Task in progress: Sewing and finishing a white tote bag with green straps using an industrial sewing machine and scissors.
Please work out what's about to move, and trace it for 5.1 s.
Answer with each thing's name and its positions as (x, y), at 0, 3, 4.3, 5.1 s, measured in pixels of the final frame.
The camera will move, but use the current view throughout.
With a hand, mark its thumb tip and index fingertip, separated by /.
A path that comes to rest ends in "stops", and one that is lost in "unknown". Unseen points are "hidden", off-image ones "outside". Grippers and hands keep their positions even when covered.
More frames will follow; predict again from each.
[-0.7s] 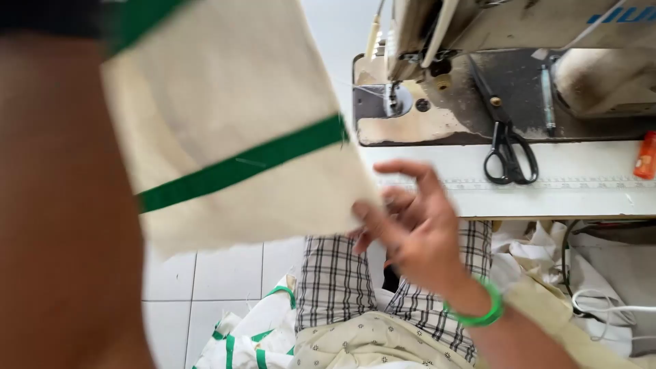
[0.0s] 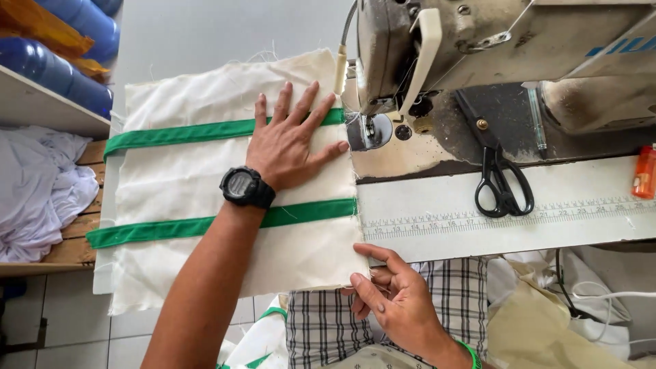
white tote panel with green straps: (234, 179) hidden (319, 194) (254, 184)
beige fabric piece: (543, 328) hidden outside outside
left hand: (345, 145)/(334, 91) (445, 345)/(445, 330) (369, 228)/(360, 189) (341, 237)/(330, 197)

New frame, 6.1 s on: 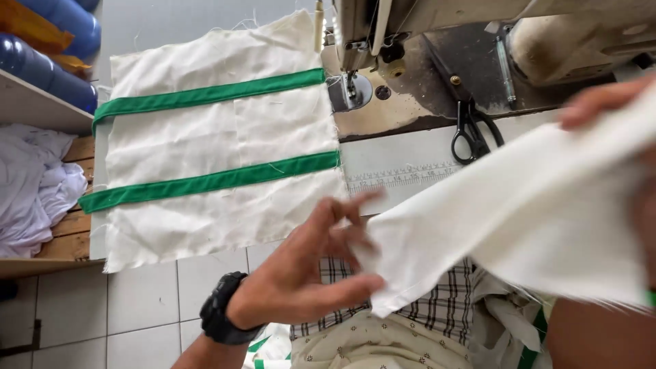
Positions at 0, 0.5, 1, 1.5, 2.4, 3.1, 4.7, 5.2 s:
white tote panel with green straps: (220, 141) (220, 141) (220, 141) (220, 141) (220, 141) (220, 141) hidden (240, 349)
plain white fabric piece: (533, 210) (491, 223) (360, 205) (281, 193) (328, 191) (320, 191) (317, 192) (298, 181)
left hand: (383, 288)/(366, 239) (385, 281)/(362, 285) (216, 127)/(240, 124) (227, 176)/(235, 165) (361, 145)/(351, 115) (343, 133)/(343, 93) unknown
right hand: (568, 95)/(579, 77) (497, 111)/(504, 95) (536, 353)/(511, 352) (347, 288)/(346, 274) (368, 184)/(376, 147) (342, 167)/(353, 103) (286, 307)/(259, 297) (282, 313)/(280, 306)

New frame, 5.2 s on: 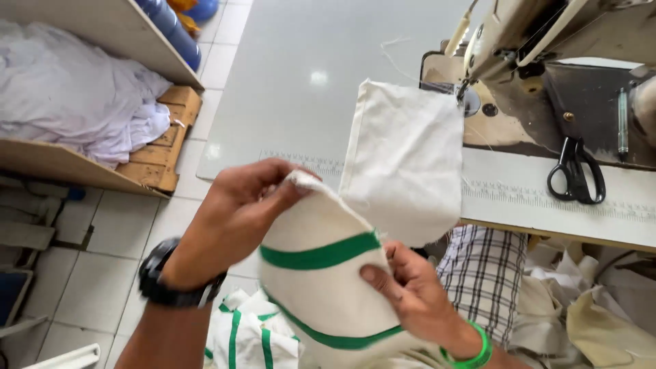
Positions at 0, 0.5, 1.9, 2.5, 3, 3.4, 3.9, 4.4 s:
white tote panel with green straps: (328, 282) (279, 218) (358, 171) (365, 165) (365, 163) (369, 149) (373, 141) (378, 136)
left hand: (306, 183)/(314, 184) (242, 88)/(242, 84) (448, 100)/(439, 102) (449, 103)/(440, 103) (451, 102)/(439, 104) (453, 103)/(440, 103) (453, 110)/(440, 111) (450, 105)/(465, 100)
right hand: (365, 267)/(361, 262) (357, 296)/(349, 276) (438, 239)/(422, 237) (441, 231)/(433, 241) (449, 228)/(423, 227) (486, 164)/(475, 140) (462, 137)/(467, 115) (460, 140)/(469, 117)

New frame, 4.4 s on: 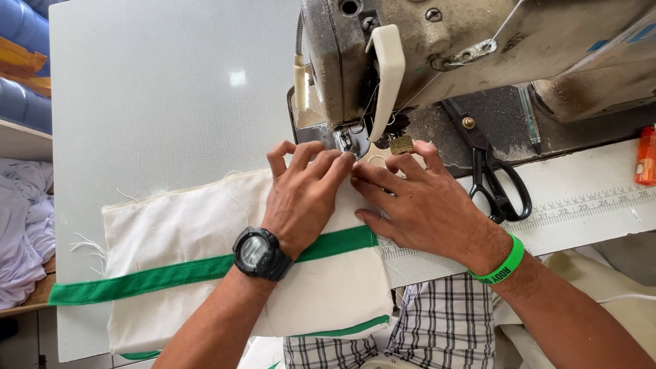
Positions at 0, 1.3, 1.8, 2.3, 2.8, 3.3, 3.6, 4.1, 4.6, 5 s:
white tote panel with green straps: (246, 269) (246, 276) (244, 270) (245, 271) (245, 276) (244, 281) (244, 281) (244, 281) (242, 282) (247, 299)
cream gooseneck sewing lamp: (300, 84) (300, 84) (300, 84) (300, 84) (300, 84) (293, 87) (302, 88) (296, 105) stops
left hand: (333, 166)/(345, 158) (354, 207)/(345, 161) (353, 210)/(346, 166) (353, 205)/(346, 160) (354, 209)/(346, 162) (289, 93)/(298, 116) (315, 108)/(299, 131) (301, 178)/(304, 165) (215, 234)/(176, 187) outside/(362, 290)
right hand: (356, 211)/(357, 179) (565, 129)/(627, 96) unknown

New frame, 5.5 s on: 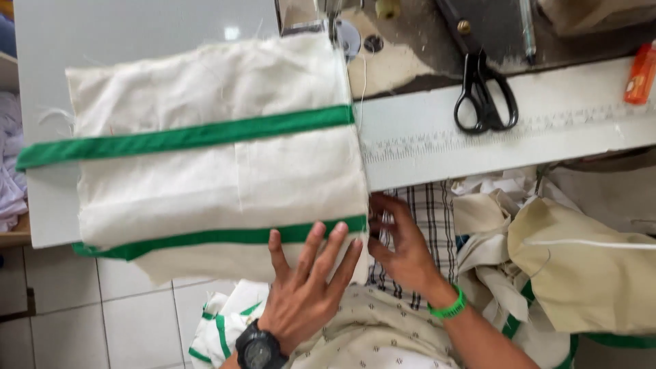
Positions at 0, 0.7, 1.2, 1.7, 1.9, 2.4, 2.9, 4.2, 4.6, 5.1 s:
white tote panel with green straps: (220, 169) (232, 209) (235, 210) (224, 182) (218, 182) (218, 123) (213, 95) (214, 81) (213, 91) (229, 126)
left hand: (321, 267)/(357, 240) (363, 310)/(360, 300) (363, 309)/(367, 305) (345, 205)/(344, 190) (351, 166)/(342, 108) (352, 162)/(336, 108) (354, 153)/(336, 97) (343, 131)/(333, 65) (338, 115)/(329, 52) (341, 222)/(355, 208)
right hand: (365, 234)/(368, 203) (373, 293)/(371, 274) (373, 300)/(367, 278) (366, 300)/(362, 283) (367, 302)/(363, 287) (380, 267)/(373, 243) (355, 151)/(353, 123) (344, 122)/(346, 89) (343, 108)/(342, 69) (377, 238)/(374, 203)

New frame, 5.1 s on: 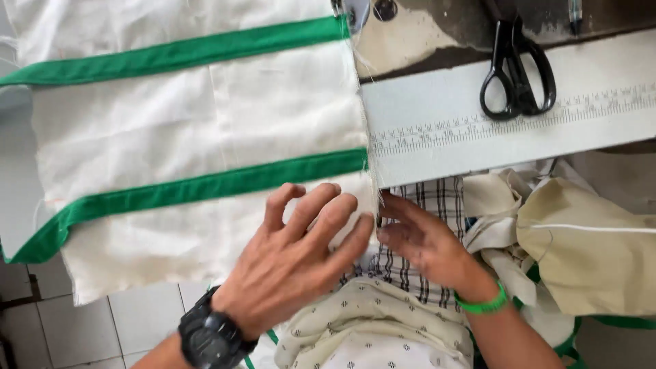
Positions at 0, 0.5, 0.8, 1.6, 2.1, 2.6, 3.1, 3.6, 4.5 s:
white tote panel with green straps: (205, 123) (198, 121) (202, 121) (192, 128) (196, 112) (194, 99) (187, 72) (182, 53) (177, 53)
left hand: (345, 228)/(362, 215) (352, 255)/(357, 248) (354, 258)/(366, 235) (342, 114)/(337, 66) (347, 110)/(337, 30) (344, 91)/(334, 8) (338, 63)/outside (336, 49)/outside (347, 120)/(345, 102)
right hand: (383, 236)/(380, 197) (377, 246)/(373, 252) (379, 250)/(377, 260) (376, 220)/(361, 213) (379, 217)/(365, 211) (386, 189)/(370, 188) (384, 160)/(363, 159) (380, 162)/(370, 148) (375, 178)/(372, 170)

